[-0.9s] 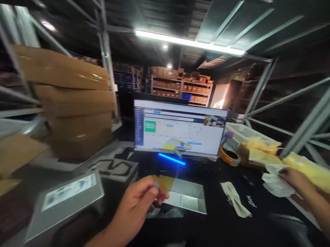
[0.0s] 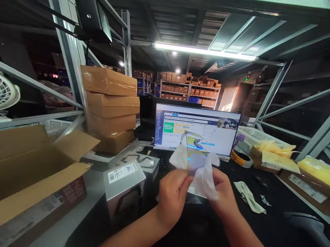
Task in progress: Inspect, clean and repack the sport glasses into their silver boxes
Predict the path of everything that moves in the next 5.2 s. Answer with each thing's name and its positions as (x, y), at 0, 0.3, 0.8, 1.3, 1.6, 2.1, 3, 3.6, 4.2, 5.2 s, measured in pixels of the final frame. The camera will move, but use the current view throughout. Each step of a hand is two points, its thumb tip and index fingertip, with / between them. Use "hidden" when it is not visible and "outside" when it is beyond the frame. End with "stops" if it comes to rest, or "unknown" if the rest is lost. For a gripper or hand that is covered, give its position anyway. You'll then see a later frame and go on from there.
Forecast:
yellow-lens sport glasses: (195, 152) (202, 156) (197, 154) (207, 161) (203, 152) (203, 153) (207, 156) (210, 165) (216, 167) (218, 169)
white cleaning tissue: (202, 175) (212, 174) (208, 175) (209, 172) (203, 170) (202, 176) (213, 184) (214, 187) (220, 179) hidden
left hand: (188, 175)/(188, 187) (196, 182)/(197, 189) (190, 173)/(189, 184) (198, 184)/(194, 192) (192, 177)/(193, 189) (188, 176)/(193, 181) (196, 175)/(197, 188) (201, 181)/(191, 195) (206, 185)/(203, 200) (206, 185)/(204, 202)
right hand: (194, 184)/(196, 179) (200, 180)/(207, 174) (196, 179)/(201, 165) (214, 165)/(216, 166) (199, 176)/(213, 182) (196, 180)/(208, 182) (212, 170)/(204, 166) (201, 176)/(204, 177) (216, 163)/(213, 165) unknown

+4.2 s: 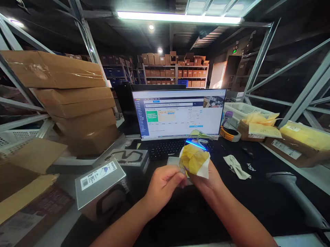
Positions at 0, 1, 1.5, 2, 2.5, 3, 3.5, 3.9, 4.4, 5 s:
yellow-lens sport glasses: (195, 152) (198, 153) (190, 150) (186, 147) (183, 147) (169, 143) (182, 138) (165, 139) (164, 150) (181, 159)
white cleaning tissue: (199, 165) hidden hidden (196, 164) (191, 166) (185, 161) (184, 167) (172, 170) (189, 161) (196, 166)
left hand: (184, 173)/(185, 187) (186, 173)/(186, 188) (177, 166)/(180, 179) (174, 166)/(177, 178) (174, 167)/(174, 183) (164, 163)/(170, 173) (172, 167)/(177, 171) (164, 162)/(154, 137) (164, 166)/(154, 140) (171, 175)/(172, 146)

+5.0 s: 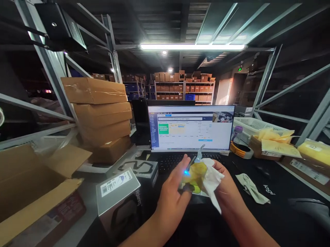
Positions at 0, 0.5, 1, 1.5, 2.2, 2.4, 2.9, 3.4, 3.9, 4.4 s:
yellow-lens sport glasses: (195, 172) (194, 174) (189, 171) (197, 177) (197, 178) (197, 179) (196, 174) (192, 175) (190, 176) (185, 171)
white cleaning tissue: (211, 180) (203, 189) (196, 185) (202, 181) (202, 186) (202, 186) (206, 181) (202, 185) (199, 190) (193, 188)
left hand: (184, 188)/(187, 158) (186, 188)/(188, 158) (182, 185)/(183, 156) (184, 192)/(195, 162) (186, 192)/(189, 160) (186, 192)/(191, 161) (184, 189)/(191, 160) (184, 188)/(188, 159) (186, 189)/(184, 158) (184, 184)/(178, 155)
right hand: (198, 176)/(205, 171) (188, 185)/(196, 176) (197, 181)/(194, 169) (192, 175)/(197, 172) (191, 179)/(195, 176) (191, 179)/(195, 174) (197, 176)/(198, 169) (196, 183)/(201, 178) (193, 190)/(194, 180) (191, 189)/(191, 188)

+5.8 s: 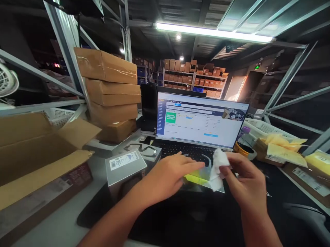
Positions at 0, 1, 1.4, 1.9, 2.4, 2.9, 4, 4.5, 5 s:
yellow-lens sport glasses: (197, 173) (188, 172) (191, 161) (192, 145) (204, 153) (209, 160) (212, 162) (204, 161) (198, 160)
white cleaning tissue: (218, 169) (192, 179) (200, 167) (203, 167) (213, 176) (227, 166) (257, 177) (282, 149) hidden
left hand: (178, 175)/(203, 164) (181, 166)/(191, 166) (184, 161)/(195, 149) (198, 173)/(195, 158) (188, 170)/(200, 161) (183, 174)/(200, 169) (198, 170)/(199, 170) unknown
right hand: (220, 162)/(220, 157) (191, 184)/(194, 187) (197, 168)/(202, 170) (199, 168)/(215, 175) (206, 170)/(224, 175) (219, 154)/(231, 160) (229, 158)/(235, 163) (280, 150)/(284, 150) (292, 158)/(294, 161)

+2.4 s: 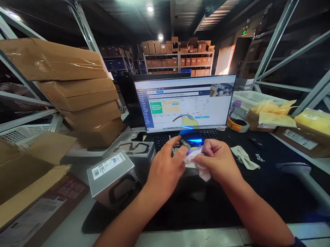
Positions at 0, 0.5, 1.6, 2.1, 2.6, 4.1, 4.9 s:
yellow-lens sport glasses: (190, 139) (197, 145) (198, 148) (191, 148) (185, 148) (193, 149) (192, 156)
white cleaning tissue: (199, 163) (212, 150) (217, 156) (268, 117) hidden hidden (309, 156)
left hand: (178, 160)/(187, 149) (174, 164)/(190, 156) (187, 157)/(187, 158) unknown
right hand: (192, 157)/(213, 157) (205, 138)/(219, 141) (213, 141)/(222, 143) (268, 118)/(273, 117) (281, 123)/(283, 125) (208, 135)/(203, 136) (199, 143)/(199, 142)

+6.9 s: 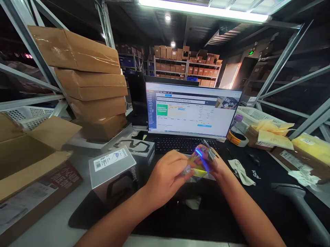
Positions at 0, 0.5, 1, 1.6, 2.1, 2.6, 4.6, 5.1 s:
yellow-lens sport glasses: (201, 161) (198, 156) (205, 148) (220, 136) (213, 140) (188, 150) hidden hidden
left hand: (193, 171)/(195, 171) (185, 158)/(189, 158) (185, 151)/(181, 145) (173, 178)/(177, 178) (175, 175)/(176, 167) (168, 157)/(177, 165) (171, 172)/(167, 175) (163, 164)/(167, 157)
right hand: (199, 153)/(198, 152) (207, 162)/(203, 153) (228, 150)/(227, 146) (239, 141)/(236, 139) (232, 142)/(228, 141) (203, 155)/(199, 157) unknown

